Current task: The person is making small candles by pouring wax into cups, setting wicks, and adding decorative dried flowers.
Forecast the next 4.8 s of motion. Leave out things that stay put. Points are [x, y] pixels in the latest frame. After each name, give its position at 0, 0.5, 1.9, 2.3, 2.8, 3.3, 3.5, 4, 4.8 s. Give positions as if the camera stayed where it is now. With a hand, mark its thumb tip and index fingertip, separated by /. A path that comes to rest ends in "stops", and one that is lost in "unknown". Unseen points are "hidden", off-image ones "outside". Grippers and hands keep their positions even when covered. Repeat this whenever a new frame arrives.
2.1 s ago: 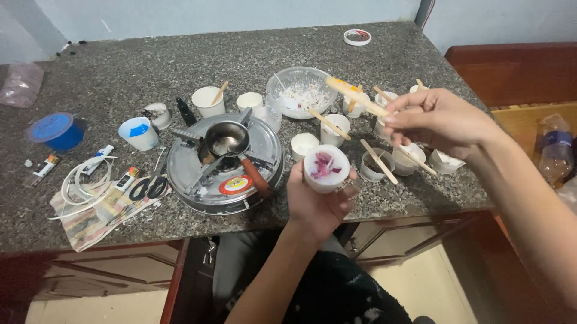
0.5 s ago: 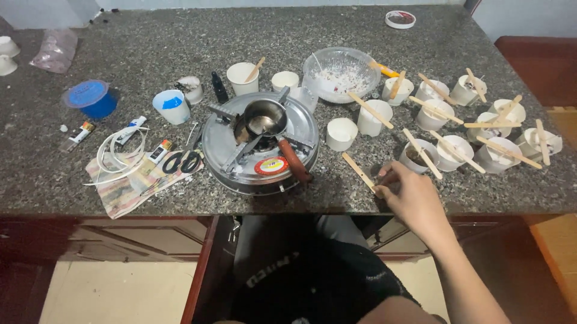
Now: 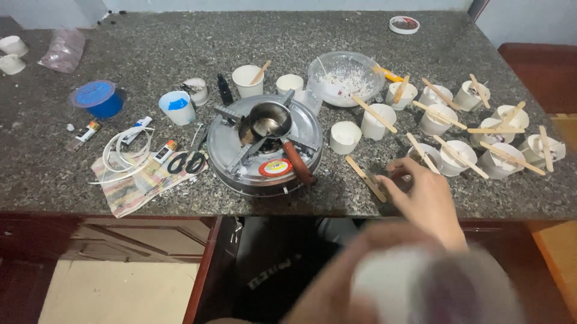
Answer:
white candle with purple dried petals: [433, 288] [277, 89] [215, 100] [280, 110] [374, 159] [374, 164] [372, 167] [371, 169] [371, 176]
black-handled scissors: [191, 153] [191, 153] [154, 106] [344, 83] [427, 158] [417, 175] [414, 175] [418, 175] [419, 178]
left hand: [417, 271]/[429, 253] [250, 93]/[289, 81] [173, 125]/[214, 61] [234, 103]/[297, 94] [343, 139]/[381, 144] [338, 153]/[382, 152] [337, 155]/[382, 156] [336, 157]/[386, 172] [337, 159]/[382, 177]
right hand: [380, 177]/[388, 172] [365, 129]/[368, 132] [220, 126]/[207, 80] [345, 111]/[334, 81] [423, 168]/[424, 144] [428, 197]/[417, 171] [427, 195]/[418, 168] [433, 197]/[422, 169] [436, 202]/[425, 172]

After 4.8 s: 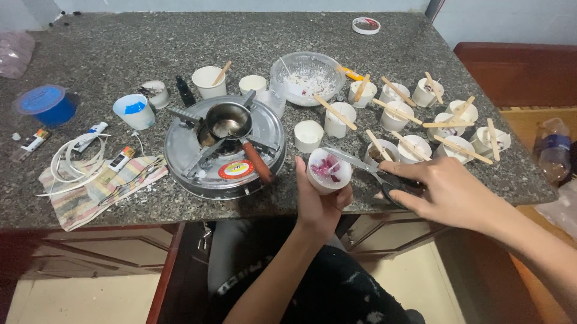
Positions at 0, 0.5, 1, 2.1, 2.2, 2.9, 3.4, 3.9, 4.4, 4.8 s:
left hand: [296, 156]/[339, 171] [300, 155]/[347, 170] [303, 155]/[351, 179] [317, 163]/[335, 167] [316, 162]/[335, 168] [306, 159]/[336, 167] [301, 161]/[333, 162] [303, 159]/[338, 160] [301, 159]/[337, 164] [304, 160]/[337, 170]

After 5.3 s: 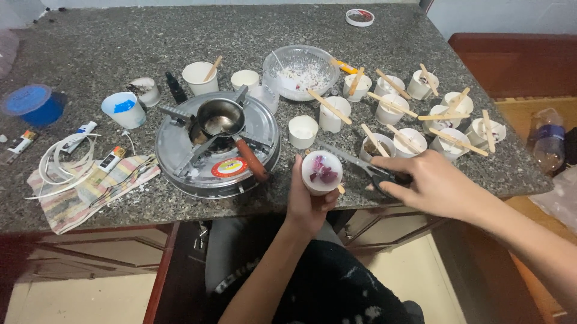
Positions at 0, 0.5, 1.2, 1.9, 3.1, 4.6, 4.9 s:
left hand: [298, 156]/[332, 167] [299, 155]/[331, 162] [297, 152]/[340, 165] [300, 151]/[334, 171] [302, 149]/[328, 175] [313, 150]/[338, 180] [317, 153]/[339, 182]
right hand: [380, 185]/[371, 162] [380, 192]/[373, 165] [387, 192]/[377, 168] stops

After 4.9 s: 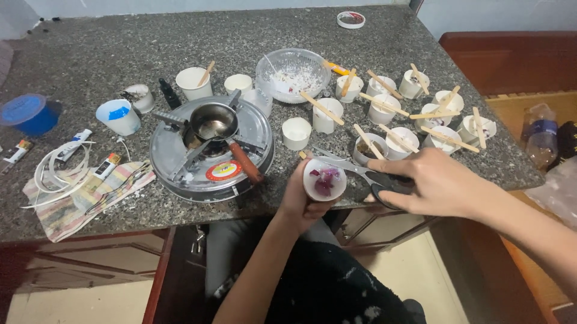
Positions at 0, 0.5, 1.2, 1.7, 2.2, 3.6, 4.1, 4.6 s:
white candle with purple dried petals: [324, 179] [323, 181] [334, 163] [333, 170] [319, 164] [314, 167] [331, 175] [333, 166]
black-handled scissors: [362, 172] [365, 172] [370, 161] [375, 156] [365, 166] [370, 157] [354, 134] [377, 160]
left hand: [310, 154]/[332, 183] [315, 158]/[336, 189] [311, 158]/[322, 144] [310, 161]/[342, 163] [288, 153]/[335, 166] [292, 153]/[326, 157] [311, 157]/[335, 167] [306, 151]/[339, 159]
right hand: [378, 194]/[366, 166] [381, 192]/[367, 167] [386, 177]/[371, 158] [390, 175]/[375, 150] [379, 192]/[369, 165] [386, 178]/[374, 153] [357, 151]/[358, 131] [379, 176]/[371, 149]

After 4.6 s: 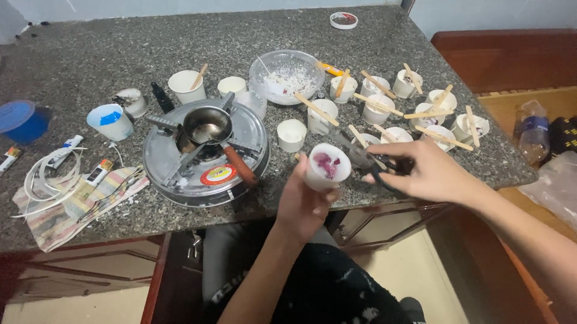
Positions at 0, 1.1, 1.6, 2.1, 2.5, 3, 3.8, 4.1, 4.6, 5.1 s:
black-handled scissors: [371, 161] [359, 169] [362, 168] [366, 172] [367, 172] [368, 174] [363, 171] stops
left hand: [301, 153]/[333, 160] [288, 155]/[339, 168] [294, 154]/[336, 168] [300, 154]/[342, 178] [299, 153]/[342, 174] [301, 154]/[341, 176] [302, 153]/[338, 176] [302, 154]/[341, 178] [305, 151]/[343, 184] [301, 148]/[338, 186]
right hand: [374, 176]/[365, 150] [375, 188]/[362, 166] [378, 190]/[363, 166] [381, 197]/[368, 168] [383, 197]/[369, 169] [382, 197]/[370, 169] [376, 195]/[366, 166] [377, 193]/[365, 165] [377, 191]/[366, 166] [379, 187]/[369, 168]

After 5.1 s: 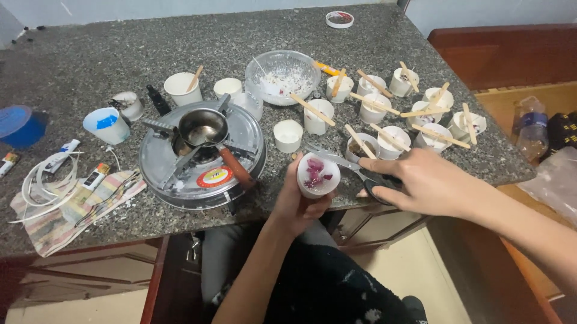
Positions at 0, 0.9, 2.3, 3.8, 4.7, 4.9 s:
white candle with purple dried petals: [317, 176] [315, 178] [311, 166] [301, 185] [294, 182] [291, 178]
black-handled scissors: [357, 167] [350, 171] [362, 156] [352, 181] [330, 196] [340, 196]
left hand: [297, 149]/[335, 187] [298, 154]/[335, 179] [291, 143]/[327, 173] [335, 197]/[298, 161] [322, 188]/[280, 156] [319, 186]/[277, 156]
right hand: [376, 187]/[365, 167] [363, 196]/[356, 171] [378, 177]/[365, 154] [364, 200]/[358, 183] [346, 210]/[340, 194] [353, 207]/[346, 196]

